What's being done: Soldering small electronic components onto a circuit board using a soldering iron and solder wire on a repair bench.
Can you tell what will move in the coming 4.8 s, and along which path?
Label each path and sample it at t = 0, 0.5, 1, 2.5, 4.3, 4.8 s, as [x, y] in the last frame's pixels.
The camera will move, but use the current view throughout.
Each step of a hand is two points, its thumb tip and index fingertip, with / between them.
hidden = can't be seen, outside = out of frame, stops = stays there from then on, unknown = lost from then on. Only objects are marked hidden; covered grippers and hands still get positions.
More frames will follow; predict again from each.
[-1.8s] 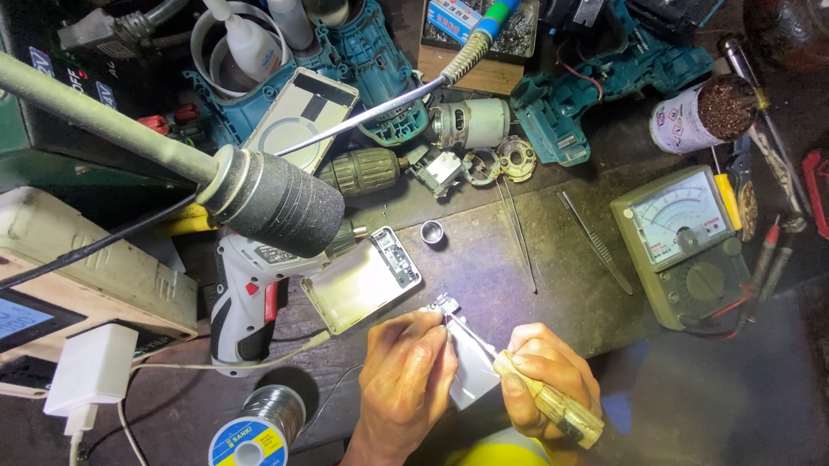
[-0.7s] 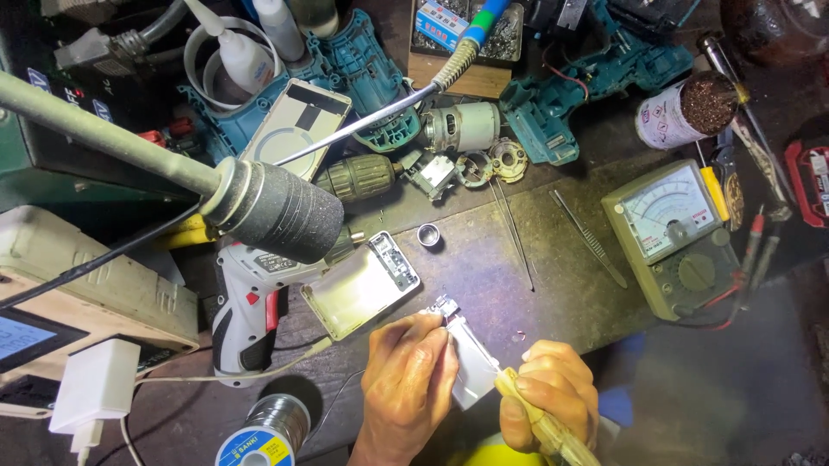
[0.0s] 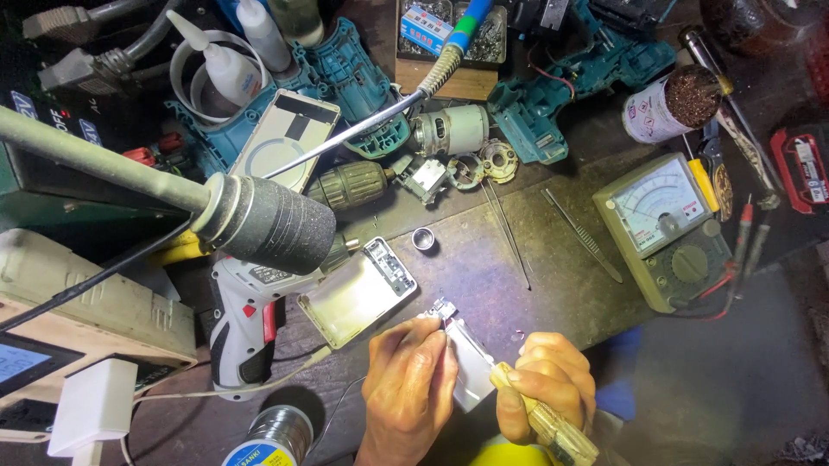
soldering iron with yellowed handle: [531, 409] [525, 406] [524, 401] [551, 398] [772, 405] [807, 420]
solder wire spool with blue and yellow label: [271, 441] [271, 441] [271, 441] [271, 441] [633, 397] [639, 292]
left hand: [448, 338]/[442, 336] [448, 339]/[442, 336] [447, 336]/[441, 335] [447, 338]/[444, 337] [658, 423]/[644, 357] [584, 275]/[572, 243]
right hand: [502, 389]/[513, 378] [495, 384]/[505, 373] [494, 383]/[504, 370] [531, 392]/[536, 375] [755, 377]/[733, 380] [775, 392]/[786, 406]

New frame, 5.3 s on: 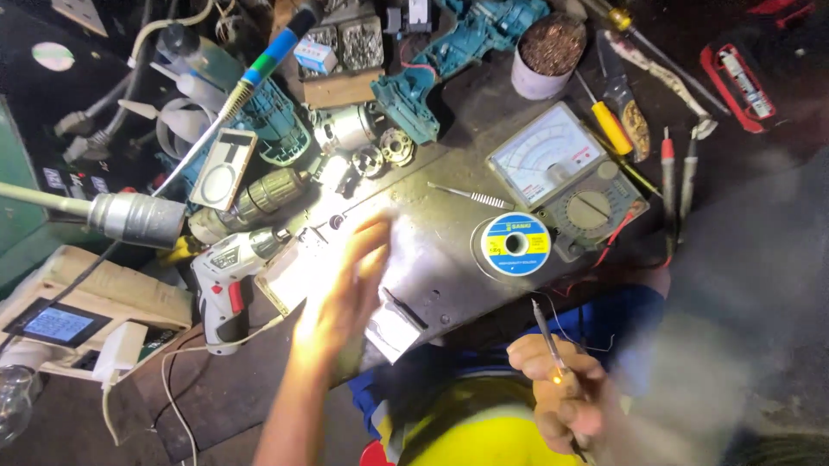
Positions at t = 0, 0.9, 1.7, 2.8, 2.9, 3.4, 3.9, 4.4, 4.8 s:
soldering iron with yellowed handle: [561, 383] [460, 310] [427, 297] [439, 289] [442, 288] [408, 288] [432, 284] [408, 293] [421, 286]
long metal tweezers: [402, 307] [360, 370] [349, 369] [345, 364] [342, 364] [338, 364] [332, 367] [339, 367] [341, 364]
left hand: [384, 245]/[387, 217] [376, 354]/[376, 338] [365, 351]/[361, 340] [359, 346]/[359, 336] [354, 348]/[355, 337] [349, 348]/[350, 336] [342, 351]/[342, 339] [348, 352]/[348, 341] [349, 352]/[350, 338]
right hand: [578, 421]/[543, 371] [441, 303]/[442, 295] [418, 288]/[409, 282] [415, 284]/[414, 273] [424, 282]/[418, 272] [403, 287]/[386, 277] [408, 273]/[409, 267] [401, 293]/[387, 281] [406, 283]/[400, 270]

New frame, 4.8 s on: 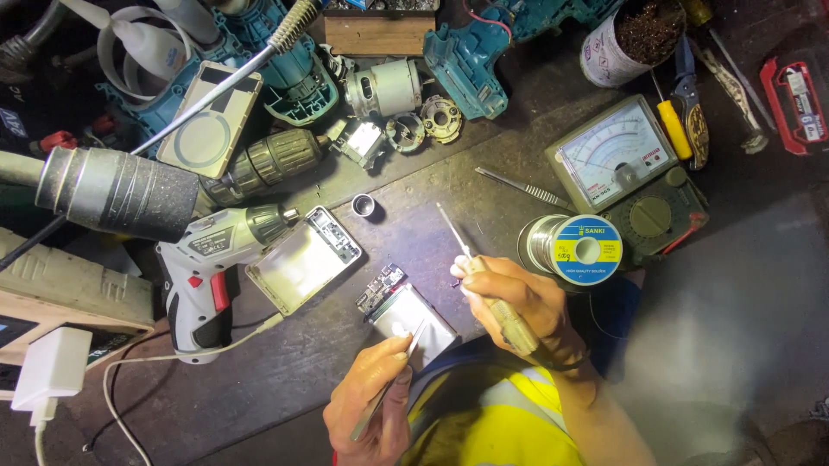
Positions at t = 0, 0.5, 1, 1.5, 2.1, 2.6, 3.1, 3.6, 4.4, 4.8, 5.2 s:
soldering iron with yellowed handle: [491, 298] [497, 295] [497, 294] [498, 293] [521, 302] [496, 333] [519, 292] [467, 356] [519, 299] [502, 246] [482, 250]
long metal tweezers: [385, 386] [405, 338] [409, 317] [413, 312] [402, 345] [379, 344] [343, 351] [336, 363] [352, 359] [348, 352] [347, 345]
silver battery pack with circuit board: [408, 317] [408, 317] [408, 317] [408, 317] [408, 317] [408, 317] [408, 317] [396, 320] [371, 326] [372, 322] [370, 318]
tiny electronic component: [455, 283] [455, 283] [455, 283] [455, 283] [455, 283] [430, 296] [407, 308] [399, 316] [407, 322] hidden hidden
left hand: [401, 373]/[403, 357] [426, 334]/[421, 311] [424, 317]/[417, 298] [426, 310]/[422, 296] [424, 338]/[415, 320] [389, 346]/[389, 332] [349, 350]/[340, 340] [345, 360]/[334, 350] [365, 350]/[357, 337] [364, 342]/[354, 334] [358, 334]/[354, 330]
right hand: [465, 290]/[470, 278] [467, 284]/[472, 271] [467, 286]/[475, 270] [471, 282]/[477, 270] [481, 293]/[501, 288] [453, 333]/[472, 333] [508, 302]/[506, 280] [416, 366]/[448, 348] [512, 296]/[486, 295] [482, 244]/[470, 255] [456, 246]/[450, 260]

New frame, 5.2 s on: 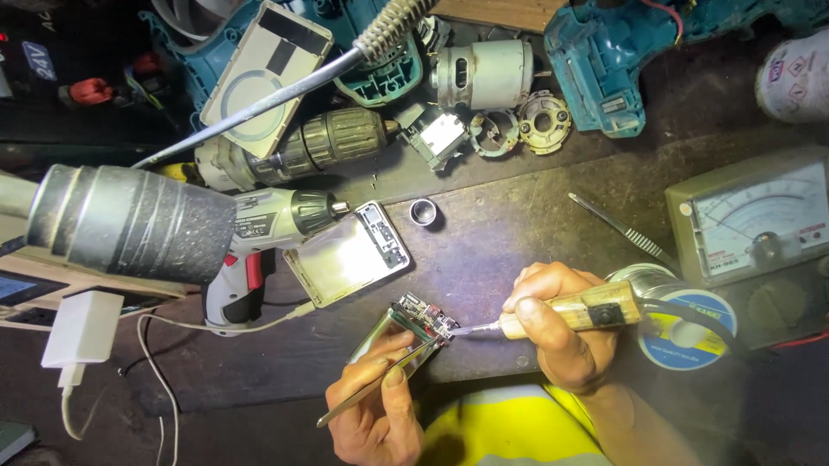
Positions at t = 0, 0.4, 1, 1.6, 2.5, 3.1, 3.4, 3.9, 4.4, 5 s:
soldering iron with yellowed handle: [557, 315] [557, 309] [546, 309] [539, 321] [539, 326] stops
long metal tweezers: [377, 382] [383, 377] [383, 378] [384, 377] [387, 374] stops
left hand: [392, 372]/[387, 365] [400, 366]/[393, 360] [401, 367]/[394, 359] [402, 365]/[395, 357] [404, 363]/[399, 355] stops
right hand: [527, 304]/[513, 309] [526, 299]/[512, 305] [512, 297]/[504, 309] [496, 307]/[498, 317] [488, 312]/[494, 319] stops

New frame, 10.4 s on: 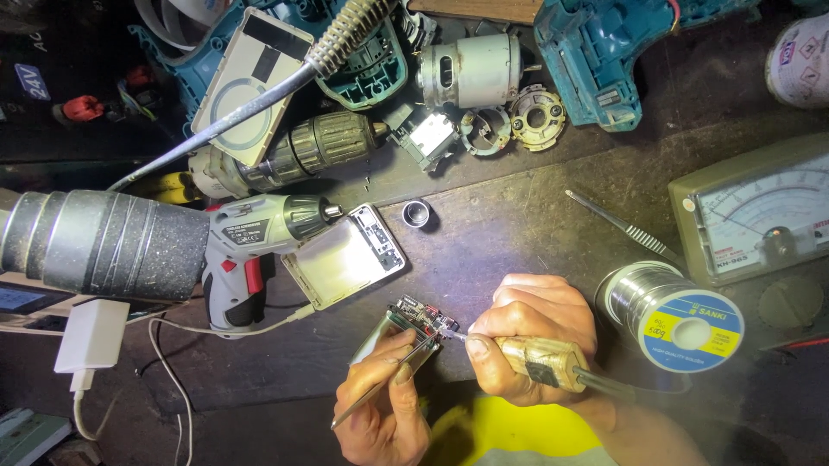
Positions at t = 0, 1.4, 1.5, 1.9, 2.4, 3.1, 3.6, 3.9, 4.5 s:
soldering iron with yellowed handle: [521, 355] [522, 357] [522, 357] [522, 357] [539, 363] [545, 366] [549, 366] stops
right hand: [471, 332]/[481, 335] [472, 333]/[482, 336] [472, 333]/[482, 337] [470, 335]/[481, 335] [489, 341]/[492, 341] [500, 347]/[496, 340] [505, 348]/[501, 339] [507, 346]/[501, 338] [511, 341]/[502, 336]

